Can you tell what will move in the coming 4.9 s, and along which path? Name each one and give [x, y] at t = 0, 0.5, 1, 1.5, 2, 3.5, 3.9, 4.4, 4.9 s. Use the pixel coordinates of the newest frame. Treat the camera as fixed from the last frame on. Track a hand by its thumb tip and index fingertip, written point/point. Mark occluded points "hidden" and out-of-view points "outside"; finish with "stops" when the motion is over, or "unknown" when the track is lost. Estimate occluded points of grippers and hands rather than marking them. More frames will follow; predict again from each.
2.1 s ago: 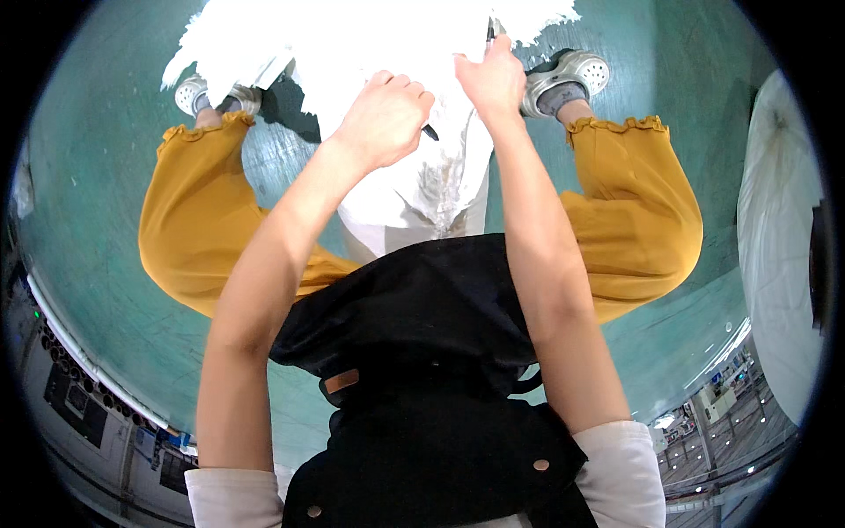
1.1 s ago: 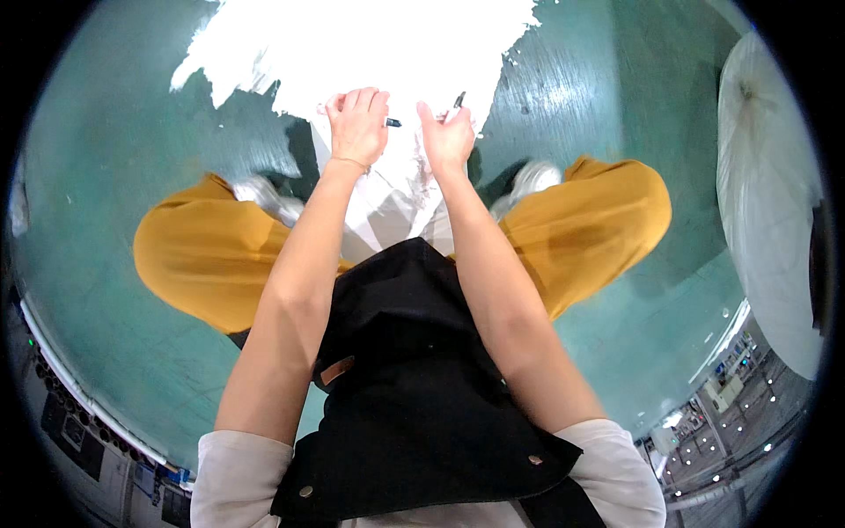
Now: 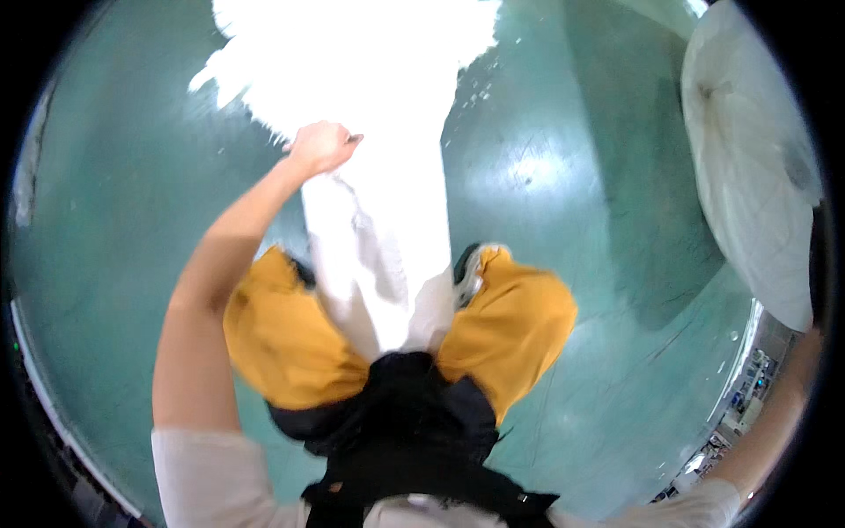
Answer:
pink utility knife with black blade: [351, 139] [364, 134] [378, 129] [394, 123] [245, 381] [356, 136] [355, 137] hidden hidden
pink utility knife with black blade: [511, 108] [568, 125] [651, 306] [461, 120] hidden [433, 130] [431, 112] [446, 191] [443, 275]
torn white paper scrap: hidden [48, 171] [208, 188] stops
large white paper roll: [376, 139] [471, 211] [471, 211] [382, 155] [380, 141] [419, 200] stops
right hand: [648, 101]/[641, 106] [575, 129]/[566, 135] [659, 295]/[652, 296] [460, 130]/[458, 136] [413, 124]/[426, 129] [430, 143]/[441, 151] [427, 126]/[438, 134] [442, 206]/[454, 213] [439, 288]/[450, 298]

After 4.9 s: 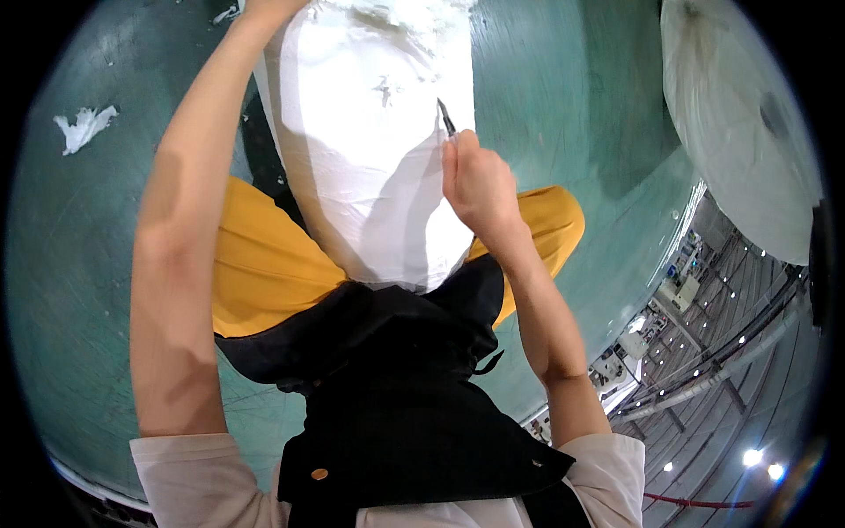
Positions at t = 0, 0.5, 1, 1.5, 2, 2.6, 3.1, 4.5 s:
pink utility knife with black blade: [449, 127] [448, 231] [466, 17] [454, 8] [443, 0] [453, 75] [443, 198] outside
right hand: [447, 145]/[463, 158] [447, 249]/[461, 256] [460, 43]/[468, 58] outside [438, 18]/[451, 28] [445, 95]/[461, 105] [439, 217]/[453, 223] outside

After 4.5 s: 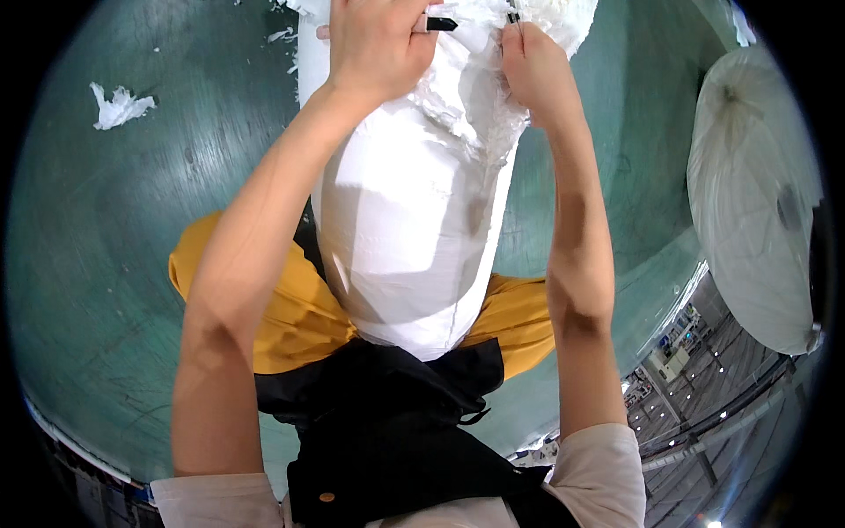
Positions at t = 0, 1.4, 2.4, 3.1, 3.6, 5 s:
pink utility knife with black blade: [514, 18] [497, 130] [466, 272] [530, 142] [502, 41] [470, 322]
left hand: [422, 27]/[437, 8] [424, 19]/[434, 5] [426, 6]/outside [402, 26]/[415, 5] [412, 21]/[421, 5] outside
right hand: [509, 28]/[515, 46] [489, 152]/[499, 162] [459, 290]/[471, 295] [519, 166]/[526, 184] [497, 52]/[505, 71] [470, 337]/[482, 342]

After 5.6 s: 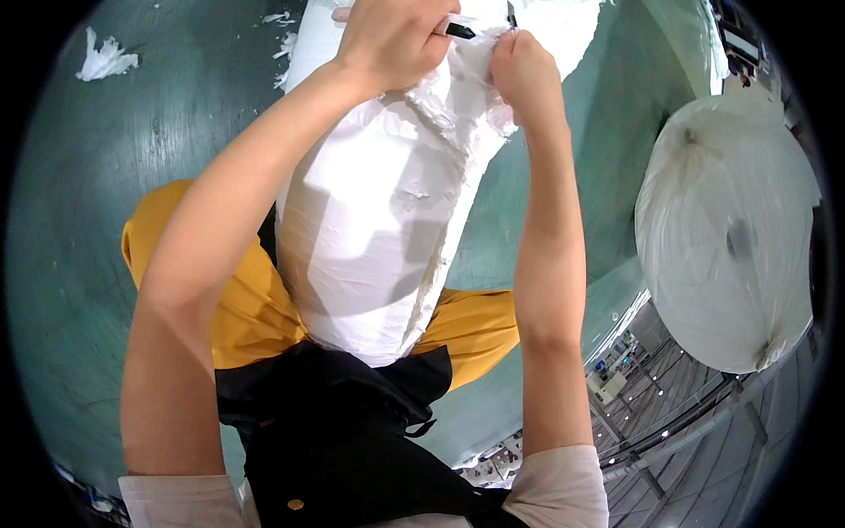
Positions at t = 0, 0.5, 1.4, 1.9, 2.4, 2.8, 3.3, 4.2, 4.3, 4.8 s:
pink utility knife with black blade: [449, 29] hidden hidden hidden hidden hidden hidden [466, 42] [455, 36] [473, 68]
pink utility knife with black blade: [512, 21] [491, 100] [416, 327] [472, 265] [514, 51] [494, 108] [438, 261] [403, 327] [406, 328] [538, 141]
large white paper roll: [409, 112] [409, 112] [409, 112] [409, 112] [409, 112] [409, 112] [409, 112] [409, 112] [409, 112] [411, 141]
right hand: [504, 38]/[503, 54] [479, 114]/[486, 130] [413, 340]/[424, 345] [461, 286]/[471, 295] [510, 57]/[508, 77] [486, 130]/[493, 145] [430, 278]/[442, 286] [396, 340]/[400, 342] [401, 340]/[403, 342] [519, 137]/[517, 144]

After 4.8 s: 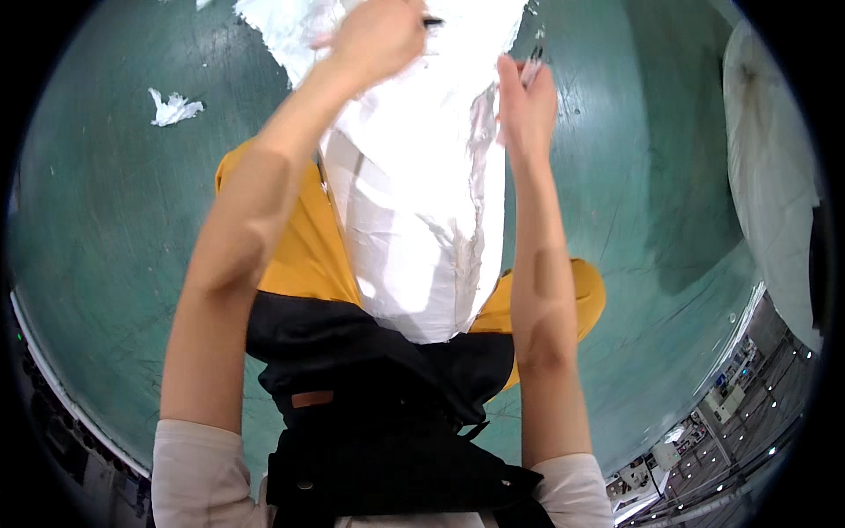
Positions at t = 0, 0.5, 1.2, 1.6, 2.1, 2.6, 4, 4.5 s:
pink utility knife with black blade: [426, 21] [436, 40] [432, 39] [436, 36] [434, 33] [433, 70] [422, 47] [430, 56]
pink utility knife with black blade: [532, 66] [542, 28] [484, 49] [467, 21] [475, 99] [505, 103] [457, 306] [473, 76]
large white paper roll: [416, 106] [434, 101] [427, 115] stops
left hand: [419, 23]/[412, 18] [437, 36]/[423, 42] [428, 38]/[425, 32] [433, 34]/[426, 31] [432, 30]/[423, 38] [429, 59]/[419, 61] [422, 43]/[417, 33] [434, 45]/[420, 50]
right hand: [505, 65]/[519, 79] [521, 28]/[531, 29] [481, 59]/[484, 77] [464, 34]/[477, 54] [469, 116]/[486, 130] [490, 124]/[503, 141] [450, 316]/[464, 326] [465, 103]/[478, 120]

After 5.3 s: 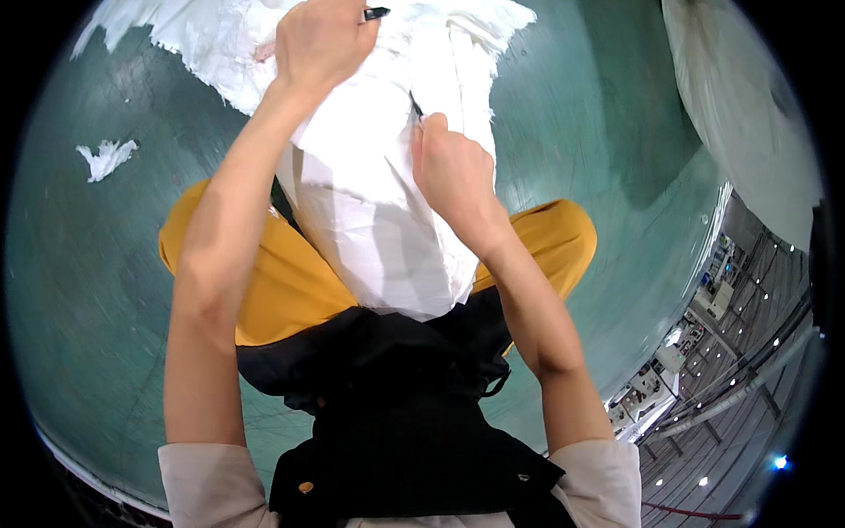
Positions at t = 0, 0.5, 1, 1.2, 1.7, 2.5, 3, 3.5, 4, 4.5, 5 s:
pink utility knife with black blade: [366, 15] [356, 24] [364, 23] [366, 22] [372, 22] [265, 47] [355, 22] [366, 25] [360, 22] [270, 57] [362, 27]
pink utility knife with black blade: [419, 112] [414, 45] [401, 42] [428, 119] [404, 0] [439, 207] [431, 58] [403, 38] [450, 170] [411, 33] [450, 107]
right hand: [417, 135]/[435, 146] [413, 76]/[431, 90] [402, 68]/[418, 78] [428, 133]/[446, 142] [401, 27]/[415, 41] [437, 227]/[454, 234] [431, 87]/[446, 103] [404, 55]/[419, 69] [453, 176]/[471, 187] [414, 53]/[432, 70] [446, 117]/[465, 134]

